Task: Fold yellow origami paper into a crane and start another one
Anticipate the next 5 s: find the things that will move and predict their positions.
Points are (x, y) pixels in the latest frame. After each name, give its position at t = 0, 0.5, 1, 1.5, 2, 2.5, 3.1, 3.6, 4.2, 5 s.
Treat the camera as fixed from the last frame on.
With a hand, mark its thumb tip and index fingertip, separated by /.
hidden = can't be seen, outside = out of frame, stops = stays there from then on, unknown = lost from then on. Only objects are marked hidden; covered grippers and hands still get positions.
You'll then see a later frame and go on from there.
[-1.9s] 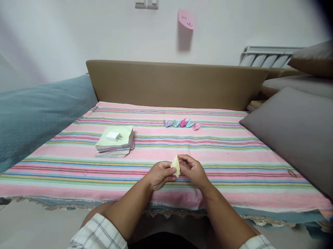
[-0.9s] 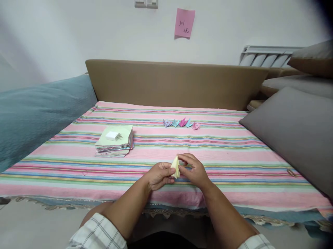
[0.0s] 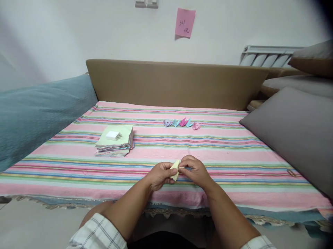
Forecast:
yellow paper crane: (175, 169) (172, 165) (171, 164) (168, 162) (170, 161) (170, 163) (172, 166) (168, 164) (171, 162) (176, 164)
left hand: (178, 170)/(178, 171) (175, 164)/(173, 167) (174, 162)/(172, 166) (173, 162)/(171, 165) (172, 161)/(172, 165) (172, 160)/(172, 166) (172, 160)/(171, 168) (168, 157)/(169, 162) (170, 160)/(168, 163) (175, 167)/(176, 168)
right hand: (179, 168)/(178, 168) (178, 167)/(176, 166) (176, 166)/(177, 164) (172, 167)/(172, 167) (170, 168)/(171, 171) (168, 170)/(170, 174) (166, 173)/(168, 178) (169, 168)/(172, 173) (172, 168)/(173, 164) (178, 162)/(176, 162)

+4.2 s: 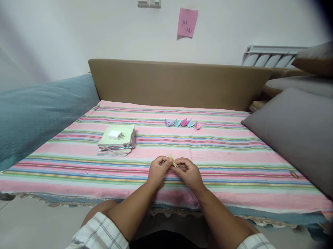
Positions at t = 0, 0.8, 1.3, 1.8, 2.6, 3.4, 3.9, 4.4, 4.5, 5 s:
left hand: (173, 159)/(170, 163) (177, 166)/(178, 168) (176, 166)/(177, 168) (176, 162)/(174, 165) (175, 161)/(174, 170) (174, 160)/(175, 170) (171, 156)/(179, 168) (170, 155)/(179, 166) (171, 156)/(178, 165) (174, 156)/(178, 164)
right hand: (174, 168)/(175, 164) (180, 161)/(178, 162) (179, 161)/(177, 163) (179, 161)/(176, 163) (178, 161)/(177, 164) (177, 160)/(176, 169) (180, 157)/(177, 171) (182, 156)/(180, 171) (181, 157)/(179, 171) (180, 157)/(178, 168)

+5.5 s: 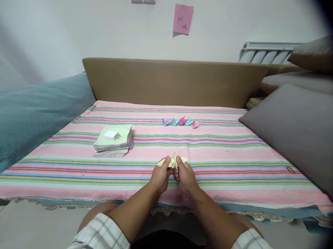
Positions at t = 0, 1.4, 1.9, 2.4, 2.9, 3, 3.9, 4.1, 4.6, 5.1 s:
yellow paper crane: (173, 163) (175, 164) (174, 163) (174, 162) (172, 161) (172, 162) (187, 152) (199, 137) (202, 129) (198, 128)
left hand: (171, 155)/(176, 163) (171, 156)/(176, 162) (170, 155)/(176, 162) (165, 154)/(170, 158) (162, 153)/(169, 158) (163, 153)/(169, 157) (163, 155)/(166, 161) (163, 157)/(164, 162) (165, 157)/(163, 162) (167, 158)/(163, 163)
right hand: (178, 156)/(176, 168) (181, 156)/(177, 170) (181, 156)/(177, 168) (184, 155)/(179, 164) (183, 156)/(181, 163) (185, 155)/(181, 162) (194, 149)/(194, 152) (205, 137)/(204, 140) (206, 129)/(206, 132) (202, 129)/(202, 131)

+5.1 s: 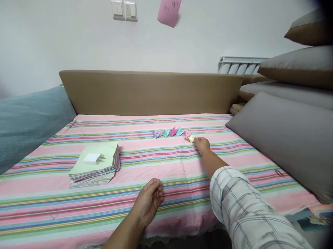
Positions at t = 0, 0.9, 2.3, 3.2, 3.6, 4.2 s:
yellow origami sheet: hidden hidden (111, 161) (112, 156) stops
left hand: (162, 180)/(158, 186) (114, 167)/(112, 164) (103, 165)/(104, 163) (108, 163)/(106, 166) (106, 165)/(107, 165) (106, 164)/(107, 163)
right hand: (195, 139)/(195, 141) (186, 178)/(187, 177) (181, 182)/(182, 181) stops

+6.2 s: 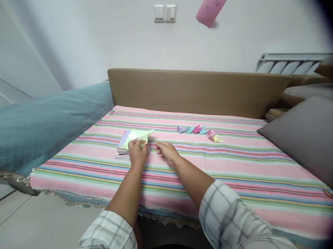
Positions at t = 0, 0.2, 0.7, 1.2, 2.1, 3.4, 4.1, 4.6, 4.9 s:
yellow origami sheet: (145, 139) (147, 141) (150, 139) (168, 146) (191, 176) (189, 166) (184, 167) stops
left hand: (145, 145)/(145, 141) (147, 148)/(148, 142) (149, 149)/(145, 140) (149, 151)/(148, 143) (190, 197)/(192, 178) (174, 169)/(169, 171) (170, 171)/(164, 174) (179, 176)/(184, 172) (192, 196)/(192, 178)
right hand: (155, 142)/(155, 146) (147, 140)/(148, 145) (152, 141)/(151, 145) (182, 148)/(182, 152) (212, 180)/(202, 171) (205, 174)/(205, 176) (201, 174)/(203, 178) stops

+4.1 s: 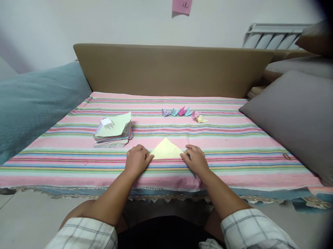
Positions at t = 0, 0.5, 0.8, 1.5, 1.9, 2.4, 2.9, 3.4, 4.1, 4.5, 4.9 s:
left hand: (152, 156)/(147, 159) (161, 159)/(166, 154) (173, 174)/(174, 159) (173, 176)/(172, 159) (174, 175)/(173, 159) (174, 176)/(173, 159) (175, 176)/(172, 159) (172, 175)/(171, 158) (155, 178)/(154, 161) (151, 176)/(151, 162) (153, 159)/(151, 149)
right hand: (182, 154)/(185, 158) (182, 155)/(185, 158) (182, 155)/(185, 158) (173, 169)/(165, 161) (174, 170)/(168, 158) (182, 162)/(178, 151) (194, 156)/(191, 150) (169, 174)/(166, 158) (170, 171)/(167, 160) (180, 161)/(178, 160) (181, 158)/(182, 150)

